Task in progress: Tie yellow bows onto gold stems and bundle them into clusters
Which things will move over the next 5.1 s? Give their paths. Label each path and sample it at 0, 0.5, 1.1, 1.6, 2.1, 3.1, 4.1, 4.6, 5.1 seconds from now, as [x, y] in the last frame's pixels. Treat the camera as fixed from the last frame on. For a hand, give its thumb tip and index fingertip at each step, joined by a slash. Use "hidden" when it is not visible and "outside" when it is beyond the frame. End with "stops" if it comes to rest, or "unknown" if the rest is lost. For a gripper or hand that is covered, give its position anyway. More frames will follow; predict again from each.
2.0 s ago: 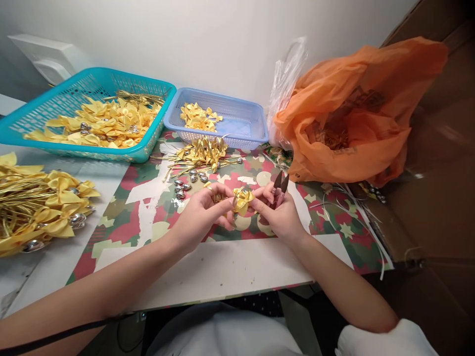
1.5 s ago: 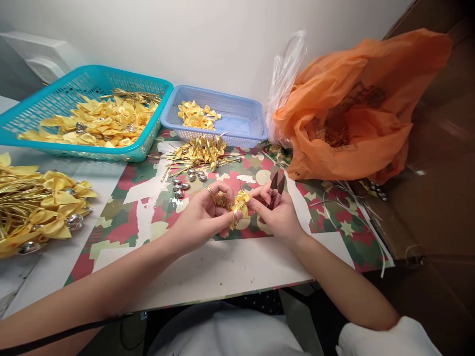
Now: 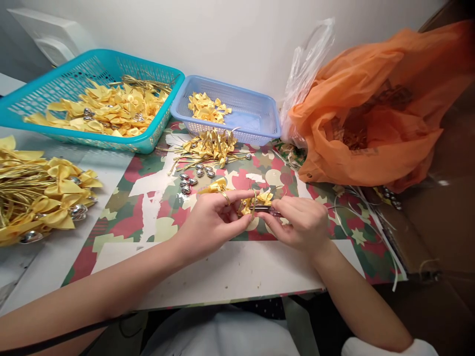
thread snips: [269, 210] [267, 210] [267, 208] [269, 206] [291, 205] [312, 186] [312, 201] [316, 210] [316, 210]
bunch of yellow bows on gold loops: [234, 203] [236, 201] [236, 203] [236, 202] [245, 209] [244, 210] [245, 209] [248, 211] [248, 202]
left hand: [252, 215]/[258, 198] [252, 215]/[257, 195] [252, 215]/[257, 199] [250, 214]/[256, 197] [259, 225]/[267, 213] [251, 203]/[249, 177] [262, 212]/[260, 212] [263, 215]/[255, 224] [252, 199]/[245, 204]
right hand: [261, 210]/[276, 219] [259, 211]/[275, 218] [258, 211]/[274, 217] [263, 208]/[278, 214] [264, 212]/[289, 218] [277, 190]/[303, 200] [275, 207]/[299, 217] [274, 217]/[304, 225] [274, 213]/[305, 225]

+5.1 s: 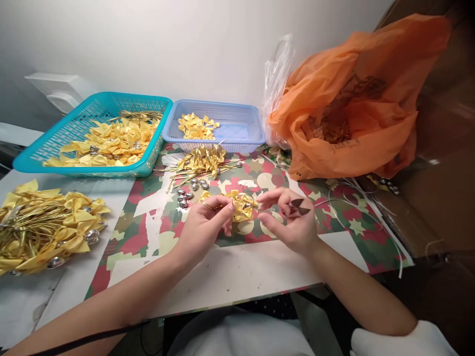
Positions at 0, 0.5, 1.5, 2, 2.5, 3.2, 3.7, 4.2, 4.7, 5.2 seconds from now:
thread snips: [297, 208] [289, 207] [291, 200] [286, 202] [289, 195] [275, 190] [291, 206] [288, 223] [259, 211] [257, 210]
bunch of yellow bows on gold loops: [237, 208] [231, 205] [232, 208] [234, 211] [223, 204] [226, 203] [232, 209] [229, 206] [221, 202] [221, 204]
yellow bow with gold stem: [251, 201] [251, 201] [251, 201] [251, 201] [251, 201] [254, 199] [253, 205] [250, 220] [241, 206] [245, 207]
left hand: [240, 205]/[235, 210] [248, 214]/[240, 212] [250, 219]/[240, 221] [248, 214]/[239, 226] [235, 204]/[229, 195] [211, 191]/[211, 174] [225, 199]/[230, 191] [253, 225]/[246, 212] [243, 211]/[239, 204] [246, 212]/[240, 206]
right hand: [259, 215]/[289, 222] [258, 209]/[282, 220] [254, 210]/[280, 218] [253, 214]/[279, 218] [259, 206]/[283, 211] [259, 194]/[277, 202] [263, 201]/[284, 215] [257, 215]/[278, 230] [255, 218]/[265, 221] [251, 212]/[262, 220]

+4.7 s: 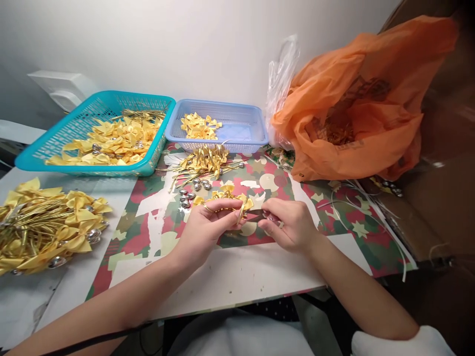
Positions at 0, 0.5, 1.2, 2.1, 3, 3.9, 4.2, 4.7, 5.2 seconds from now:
thread snips: [263, 213] [260, 211] [259, 212] [261, 209] [283, 215] [286, 196] [285, 193] [259, 211] [257, 211]
bunch of yellow bows on gold loops: [225, 203] [224, 204] [224, 205] [224, 204] [226, 203] [235, 212] [235, 209] stops
yellow bow with gold stem: [245, 208] [249, 209] [247, 207] [242, 202] [241, 203] [255, 219] [256, 218] [244, 208] [243, 208]
left hand: [246, 212]/[242, 205] [249, 213]/[244, 207] [250, 214]/[244, 204] [242, 210]/[238, 198] [243, 210]/[237, 199] [257, 230]/[254, 221] [255, 226]/[252, 218] [248, 214]/[243, 203] [248, 214]/[244, 203]
right hand: [258, 220]/[268, 223] [255, 213]/[265, 221] [254, 212]/[266, 224] [251, 215]/[263, 217] [250, 229]/[280, 225] [250, 208]/[277, 214] [264, 200]/[278, 208] [250, 215]/[264, 217] [251, 213]/[265, 218]

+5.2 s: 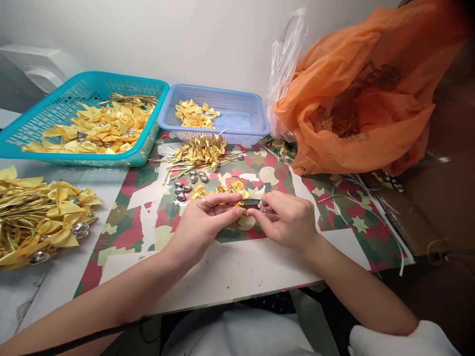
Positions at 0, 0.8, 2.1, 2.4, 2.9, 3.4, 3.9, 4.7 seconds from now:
thread snips: [257, 205] [257, 207] [280, 188] stops
bunch of yellow bows on gold loops: [231, 201] [231, 201] [248, 209] [247, 214] [251, 219] [250, 219] [251, 219] [253, 228]
left hand: [248, 208]/[243, 197] [248, 208]/[242, 197] [249, 208]/[236, 171] [251, 213]/[244, 176] [252, 218]/[250, 181] [250, 220]/[251, 182] [250, 220]/[251, 182] [215, 240]/[253, 191]
right hand: [250, 207]/[265, 212] [250, 207]/[266, 217] [255, 202]/[252, 196] [257, 209]/[252, 205] [252, 215]/[252, 213] [254, 212]/[256, 209] [255, 213]/[259, 213] [257, 220]/[263, 217]

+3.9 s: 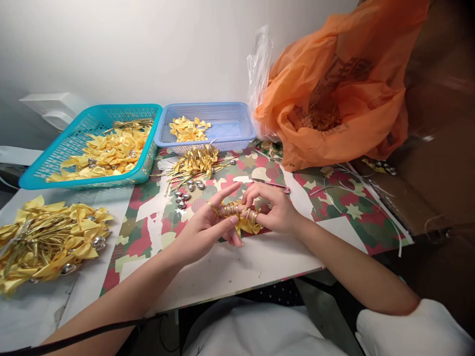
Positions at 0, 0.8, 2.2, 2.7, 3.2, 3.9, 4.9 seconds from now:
bunch of yellow bows on gold loops: [243, 218] [245, 225] [245, 229] [250, 231] [243, 219] [238, 221] [241, 226]
left hand: [241, 217]/[241, 184] [206, 237]/[244, 192] [200, 233]/[247, 191] [200, 226]/[256, 192] [211, 208]/[236, 197] [194, 220]/[211, 208] [221, 224]/[229, 234]
right hand: [247, 212]/[250, 211] [249, 217]/[253, 214] [246, 225]/[231, 210] [246, 225]/[226, 212] [246, 211]/[232, 206] [237, 212]/[216, 200] [235, 213]/[222, 215]

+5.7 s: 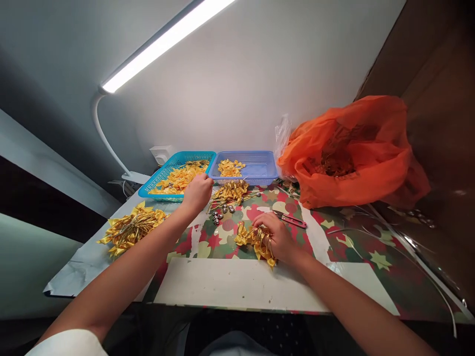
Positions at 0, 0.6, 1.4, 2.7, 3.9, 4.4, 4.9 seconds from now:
white twist tie: hidden hidden hidden [250, 181] [262, 189] hidden hidden

